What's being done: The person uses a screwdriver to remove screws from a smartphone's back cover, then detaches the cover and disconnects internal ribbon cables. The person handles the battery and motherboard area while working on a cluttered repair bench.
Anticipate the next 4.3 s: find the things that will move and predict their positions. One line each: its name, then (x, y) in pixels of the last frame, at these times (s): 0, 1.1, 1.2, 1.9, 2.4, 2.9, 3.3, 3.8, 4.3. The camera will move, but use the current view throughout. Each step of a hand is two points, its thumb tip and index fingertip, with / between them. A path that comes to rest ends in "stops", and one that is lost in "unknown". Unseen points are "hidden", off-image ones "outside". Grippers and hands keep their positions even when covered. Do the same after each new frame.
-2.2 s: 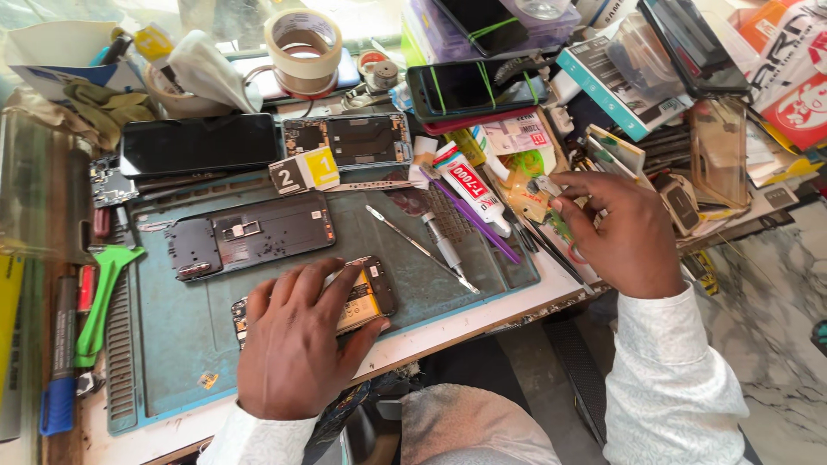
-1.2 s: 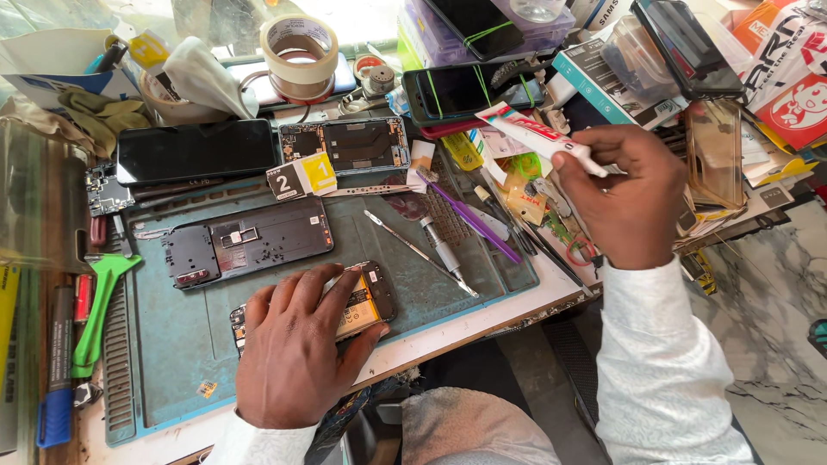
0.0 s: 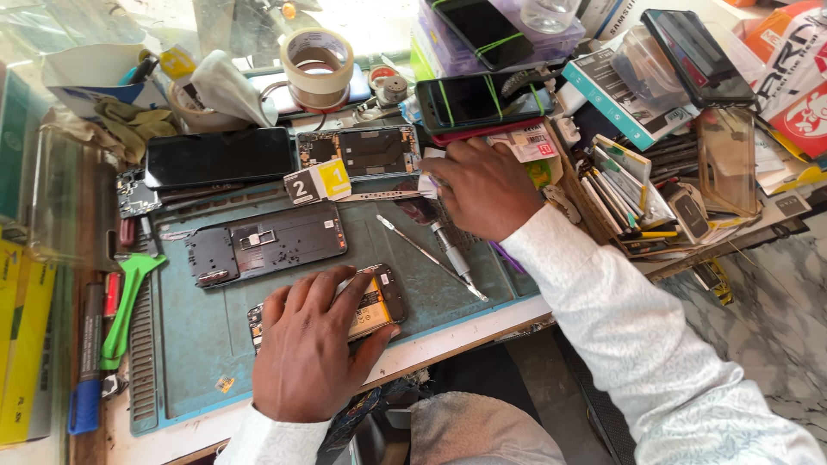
thin rusty razor blade: (174, 235) (174, 235) (174, 235) hidden hidden hidden hidden hidden (431, 255)
left hand: (394, 331)/(366, 271) (394, 330)/(366, 274) (394, 331)/(365, 272) (389, 336)/(364, 301) (387, 339)/(361, 291) (391, 340)/(361, 290) (391, 338)/(364, 289) (393, 336)/(366, 276) (395, 335)/(367, 274)
right hand: (447, 194)/(427, 168) (371, 192)/(380, 180) (285, 212)/(292, 197) (179, 219)/(177, 208) (177, 254)/(189, 218) (178, 249)/(186, 222) (168, 241)/(180, 222) (168, 213)/(179, 196) (414, 267)/(417, 252)

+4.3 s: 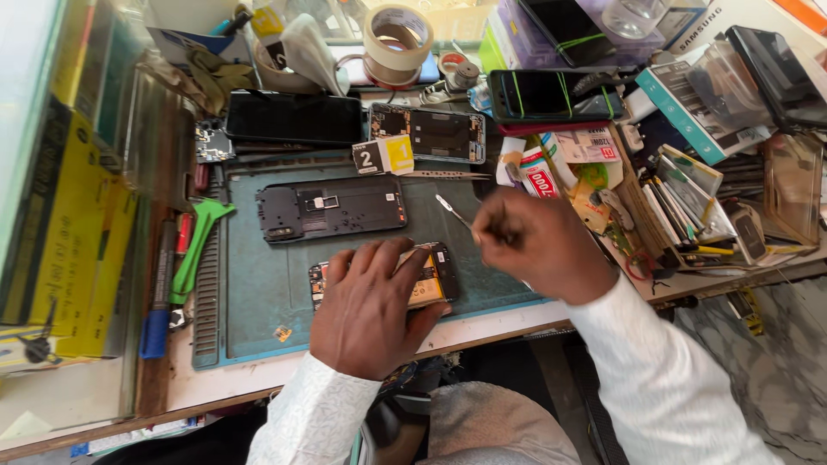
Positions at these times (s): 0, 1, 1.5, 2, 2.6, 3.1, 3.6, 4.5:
opened smartphone with exposed yellow-edged battery: (385, 279) (385, 279) (385, 279) (385, 279) (384, 283) (382, 283) (384, 301) (384, 299)
thin rusty razor blade: (491, 236) (475, 284) (458, 296) (456, 298) (458, 301) (458, 302) (461, 320) (459, 323)
left hand: (443, 309)/(422, 247) (440, 309)/(425, 249) (441, 308)/(425, 248) (442, 309)/(428, 247) (448, 307)/(424, 252) (446, 307)/(426, 250) (444, 334)/(435, 268) (445, 331)/(435, 270)
right hand: (471, 246)/(477, 232) (475, 294)/(464, 283) (465, 304)/(464, 290) (463, 307)/(466, 296) (459, 313)/(475, 315) (462, 312)/(474, 317) (469, 334)/(473, 324) (463, 335)/(469, 334)

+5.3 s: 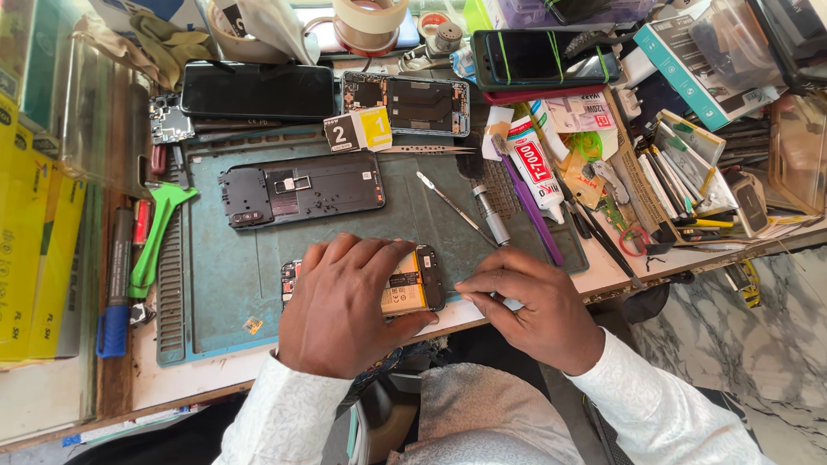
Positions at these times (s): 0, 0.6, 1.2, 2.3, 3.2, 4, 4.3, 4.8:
thin rusty razor blade: (457, 293) (463, 290) (462, 291) (428, 241) (423, 240) (426, 243) stops
left hand: (424, 327)/(407, 244) (433, 321)/(395, 237) (438, 317)/(399, 235) (433, 329)/(396, 245) stops
right hand: (475, 299)/(462, 283) (472, 293)/(470, 278) (469, 293)/(468, 279) (437, 234)/(428, 233) (429, 229)/(422, 236) (430, 233)/(423, 242) (431, 236)/(426, 238) (437, 235)/(432, 244)

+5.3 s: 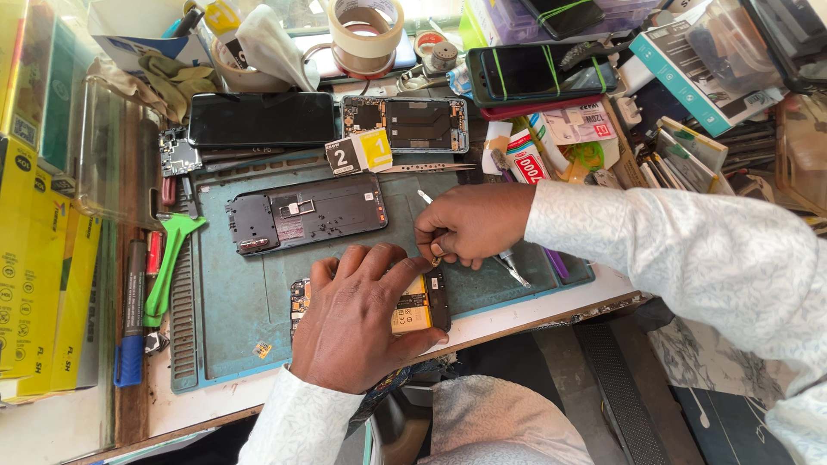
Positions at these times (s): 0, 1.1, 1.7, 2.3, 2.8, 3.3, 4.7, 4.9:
small black phone speaker cover: (438, 297) (438, 297) (440, 296) (498, 265) (482, 276) (480, 275) (362, 202) (365, 206)
thin rusty razor blade: (435, 261) (439, 267) (450, 253) (463, 238) (463, 238) (463, 238) hidden hidden
left hand: (440, 349)/(432, 254) (442, 342)/(431, 251) (441, 345)/(425, 258) (445, 349)/(413, 242) (436, 355)/(399, 251) (416, 348)/(387, 259) (417, 343)/(386, 262) (421, 348)/(376, 247)
right hand: (436, 249)/(439, 260) (444, 252)/(439, 262) (444, 277)/(444, 259) (524, 264)/(521, 256) (508, 293)/(508, 279) (504, 295)/(510, 290) (389, 228)/(376, 211) (406, 236)/(396, 217)

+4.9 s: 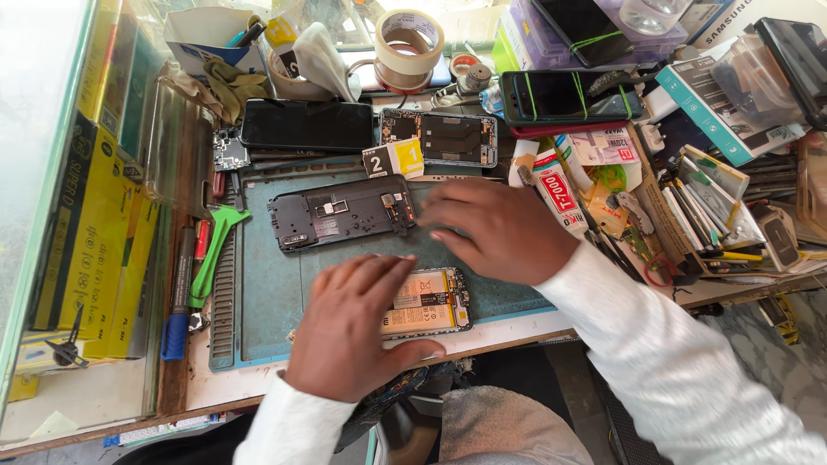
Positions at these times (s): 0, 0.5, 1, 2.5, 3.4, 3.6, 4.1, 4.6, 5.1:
opened smartphone with exposed yellow-edged battery: (394, 305) (395, 304) (396, 306) (403, 297) (411, 300) stops
left hand: (445, 348)/(409, 249) (413, 364)/(379, 254) (400, 353)/(392, 251) (409, 342)/(397, 250) (414, 346)/(404, 253) (414, 347)/(404, 253) (414, 349)/(406, 254) (416, 341)/(400, 254) (421, 340)/(405, 258)
right hand: (437, 241)/(429, 223) (483, 287)/(483, 264) (460, 346)/(449, 253) (476, 280)/(477, 271) (483, 278)/(476, 262) (483, 278)/(475, 263) (481, 277)/(472, 267) (453, 274)/(464, 271) (455, 269)/(457, 265)

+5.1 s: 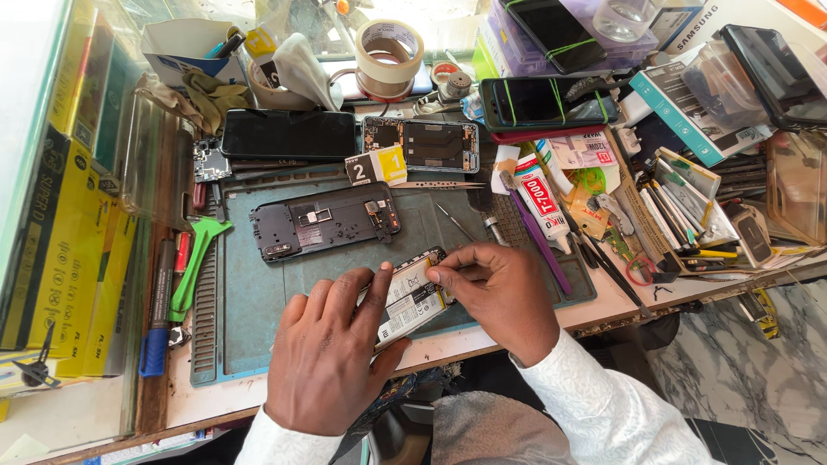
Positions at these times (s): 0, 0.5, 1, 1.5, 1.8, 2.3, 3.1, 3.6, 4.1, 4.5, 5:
left hand: (402, 345)/(383, 264) (404, 350)/(389, 261) (402, 350)/(381, 257) (399, 351)/(380, 258) (399, 350)/(378, 259) (400, 345)/(375, 263) (397, 359)/(386, 263) (393, 357)/(383, 260) (382, 356)/(377, 269) stops
right hand: (435, 274)/(437, 270) (436, 274)/(438, 272) (454, 270)/(447, 259) (444, 283)/(433, 267) (442, 289)/(430, 273) (471, 271)/(462, 254) (495, 262)/(492, 245) (501, 261)/(499, 245) (551, 235)/(546, 218) (533, 266)/(539, 255) (464, 197)/(460, 181)

